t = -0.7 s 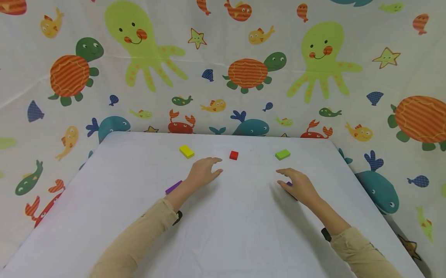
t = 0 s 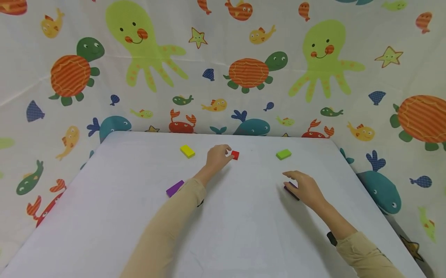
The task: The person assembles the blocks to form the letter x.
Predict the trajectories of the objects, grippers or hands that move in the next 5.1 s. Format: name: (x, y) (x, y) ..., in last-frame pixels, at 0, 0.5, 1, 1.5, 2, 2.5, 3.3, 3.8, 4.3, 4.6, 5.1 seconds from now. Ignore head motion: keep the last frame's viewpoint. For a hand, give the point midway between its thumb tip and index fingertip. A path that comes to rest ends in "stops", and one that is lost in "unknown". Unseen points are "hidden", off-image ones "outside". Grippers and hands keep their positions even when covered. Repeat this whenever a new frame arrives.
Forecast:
small red block: (235, 155) (235, 155) (235, 155) (235, 155) (232, 156) (228, 156) (226, 159) (227, 168) (229, 172) (229, 175) (232, 176)
left hand: (228, 153) (231, 152) (232, 154) (232, 155) (229, 157) (226, 157) (224, 161) (225, 169) (227, 173) (227, 176) (230, 177)
right hand: (281, 180) (282, 182) (281, 183) (281, 183) (283, 184) (283, 185) (285, 184) (286, 187) stops

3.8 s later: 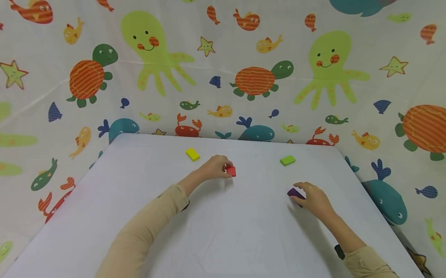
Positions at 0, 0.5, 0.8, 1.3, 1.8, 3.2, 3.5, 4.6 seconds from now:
small red block: (231, 171) (233, 176) (233, 179) (236, 180) (236, 184) stops
dark purple block: (296, 196) (296, 196) (296, 196) (296, 196) (296, 195) (295, 195) (295, 195) (285, 192)
left hand: (229, 173) (231, 177) (231, 180) (234, 181) (232, 185) stops

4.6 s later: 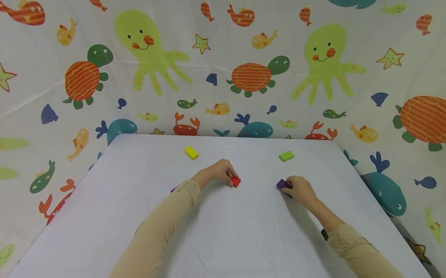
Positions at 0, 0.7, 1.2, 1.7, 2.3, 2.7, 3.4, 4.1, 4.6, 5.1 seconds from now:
dark purple block: (284, 187) (270, 185) (259, 183) (251, 184) (247, 187) (244, 186) stops
right hand: (281, 188) (267, 186) (256, 184) (248, 185) (243, 187) (240, 188) stops

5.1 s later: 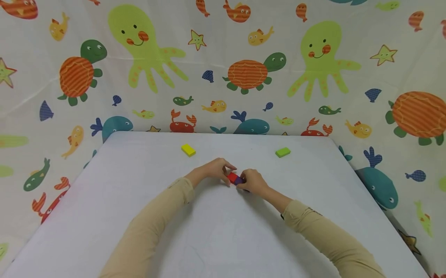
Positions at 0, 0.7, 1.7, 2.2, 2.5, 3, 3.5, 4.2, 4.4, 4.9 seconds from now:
bright purple block: (172, 187) (172, 187) (178, 185) (176, 186) (178, 185) (178, 185) (182, 185) (201, 185) (207, 186) (217, 186)
left hand: (230, 178) (207, 172) (182, 184) (179, 187) (177, 189) (175, 189) (177, 190) (198, 191) (204, 192) (215, 192)

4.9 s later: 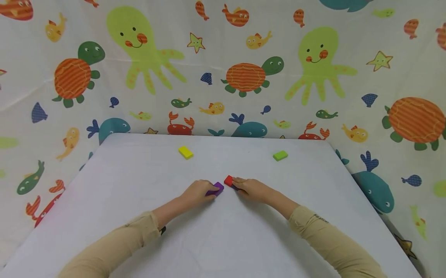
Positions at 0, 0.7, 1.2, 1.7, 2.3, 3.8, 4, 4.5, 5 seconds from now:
bright purple block: (215, 190) (221, 190) (223, 190) (223, 189) (223, 189) (223, 189) (223, 189) (225, 189) hidden
left hand: (212, 195) (219, 194) (221, 195) (221, 195) (221, 196) (223, 193) (223, 192) (225, 190) (230, 192)
right hand: (232, 188) (232, 188) (232, 188) (232, 188) (234, 187) (232, 184) (231, 184) (238, 176) (247, 171)

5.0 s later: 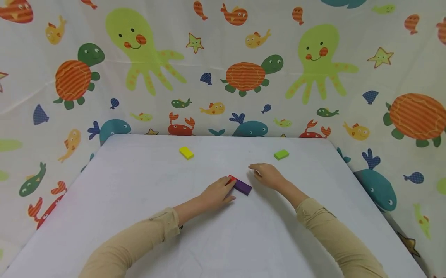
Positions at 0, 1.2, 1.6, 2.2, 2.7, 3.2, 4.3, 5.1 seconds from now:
right hand: (248, 171) (270, 154) (277, 152) (279, 153) (277, 155) (279, 156) (280, 155) (278, 151)

